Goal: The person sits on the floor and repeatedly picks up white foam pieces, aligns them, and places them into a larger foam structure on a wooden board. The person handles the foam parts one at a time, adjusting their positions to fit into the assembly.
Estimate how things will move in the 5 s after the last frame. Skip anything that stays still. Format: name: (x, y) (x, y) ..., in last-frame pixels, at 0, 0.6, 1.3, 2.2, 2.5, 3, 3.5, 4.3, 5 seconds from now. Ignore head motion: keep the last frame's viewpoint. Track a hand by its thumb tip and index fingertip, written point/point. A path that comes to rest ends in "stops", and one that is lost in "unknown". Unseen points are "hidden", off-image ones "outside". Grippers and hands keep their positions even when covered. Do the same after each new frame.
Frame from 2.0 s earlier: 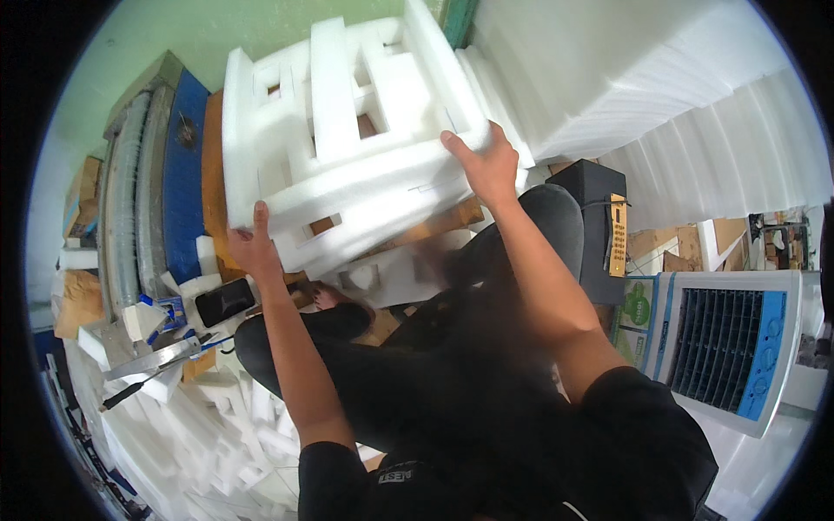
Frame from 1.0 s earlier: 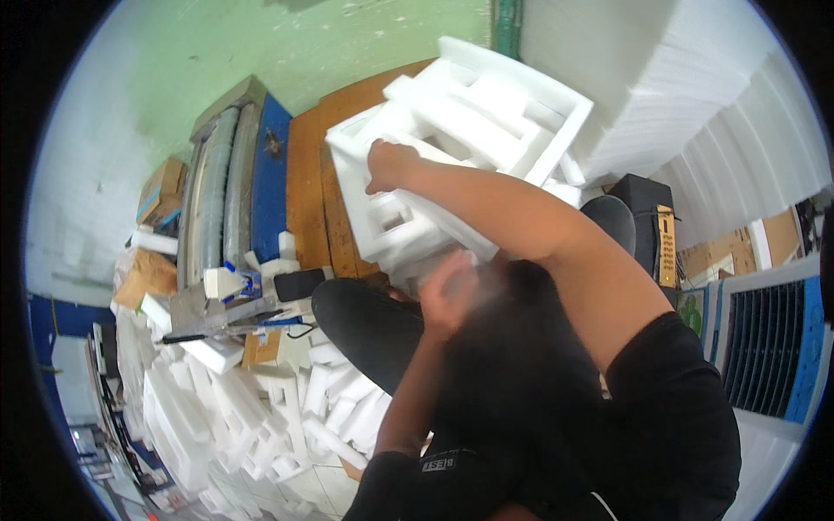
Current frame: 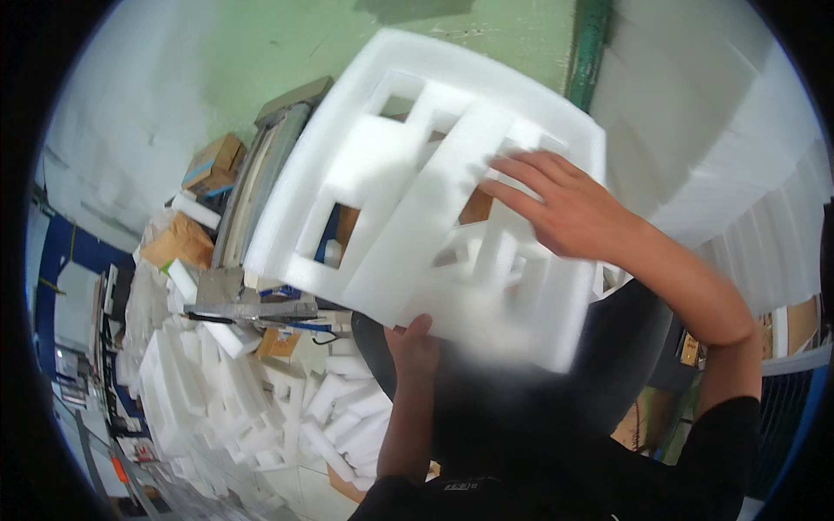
white foam frame with cutouts: (437, 195) (452, 160) (442, 199) (395, 201) (394, 206) (398, 220) (413, 211) (421, 194) (409, 200)
long white foam strip: (430, 215) (503, 21) (309, 157) (265, 184) (257, 187) (242, 180) (258, 139) (284, 147) (352, 115)
left hand: (424, 316)/(408, 286) (469, 239)/(456, 231) (377, 169)/(374, 155) (337, 197)/(349, 194) (347, 196)/(360, 193) (354, 189)/(363, 178) (357, 187)/(364, 179) (328, 176)/(340, 161) (320, 179)/(326, 166)
right hand: (538, 223)/(493, 187) (543, 87)/(569, 29) (385, 170)/(346, 137) (287, 182)/(262, 172) (254, 187)/(242, 175) (225, 161)/(230, 146) (261, 170)/(270, 148) (288, 132)/(286, 150) (397, 100)/(391, 106)

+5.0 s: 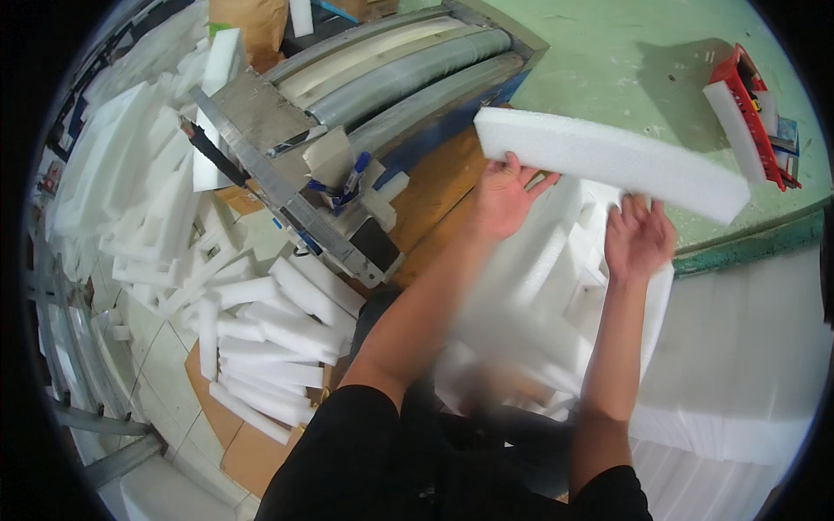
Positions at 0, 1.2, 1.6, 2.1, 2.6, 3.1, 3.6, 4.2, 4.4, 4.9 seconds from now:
white foam frame with cutouts: (563, 274) (533, 265) (576, 287) (579, 318) (581, 329) (577, 329) (573, 327) (567, 338) stops
long white foam strip: (612, 156) (481, 21) (673, 150) (616, 332) (569, 336) (563, 337) (561, 328) (556, 331) (553, 332) (560, 323)
left hand: (506, 149)/(520, 143) (497, 174)/(505, 172) (527, 242)/(524, 219) (512, 264)/(507, 250) (521, 258)/(514, 260) (521, 259)/(516, 269) (516, 247)/(511, 233) (546, 274)/(527, 237) (547, 276)/(529, 240) (531, 264)/(510, 231)
right hand: (655, 206)/(641, 196) (448, 18)/(446, 18) (695, 167)/(667, 154) (626, 391)/(642, 367) (607, 387)/(610, 364) (610, 381)/(606, 359) (608, 371)/(605, 349) (600, 364)/(595, 344) (599, 362)/(594, 342) (594, 359)/(592, 339)

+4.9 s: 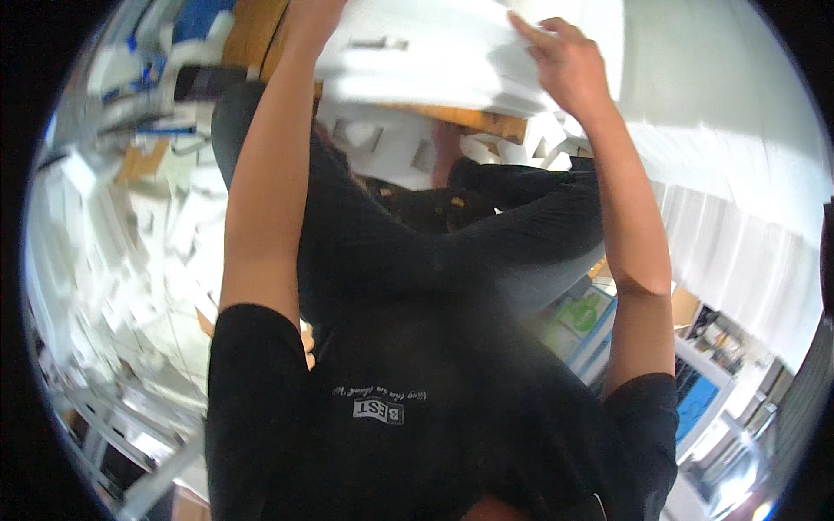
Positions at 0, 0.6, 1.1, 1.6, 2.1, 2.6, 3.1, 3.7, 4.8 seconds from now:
white foam frame with cutouts: (463, 33) (515, 12) (505, 30) (497, 19) (498, 19) (487, 14) (445, 27) (462, 28) (464, 72)
long white foam strip: (443, 16) (472, 34) (492, 70) (489, 70) (493, 67) (490, 61) (442, 23) (456, 27) (463, 66)
left hand: outside (539, 64)/(578, 63) (536, 50)/(575, 58) (540, 60)/(574, 56) (537, 52)/(571, 58) (546, 61)/(560, 44) (561, 67)/(579, 55) (559, 66)/(581, 41) (482, 26)/(488, 6)
right hand: (528, 45)/(503, 16) (586, 96)/(603, 65) (586, 94)/(606, 65) (584, 95)/(605, 64) (585, 94)/(604, 63) (586, 91)/(603, 68) (583, 90)/(587, 93) (597, 100)/(600, 81) (539, 57)/(562, 46)

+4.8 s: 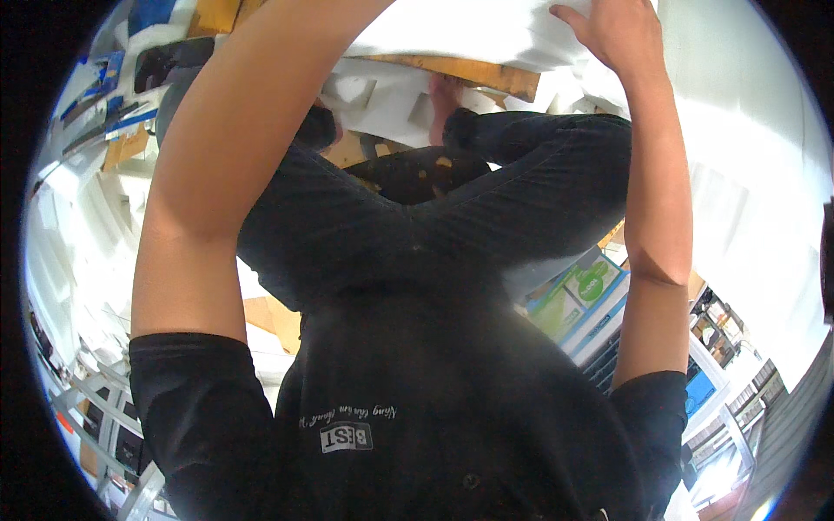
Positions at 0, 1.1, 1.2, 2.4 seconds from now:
white foam frame with cutouts: (469, 20) outside outside outside
long white foam strip: (469, 13) outside outside outside
right hand: (565, 10)/(594, 0) outside outside outside

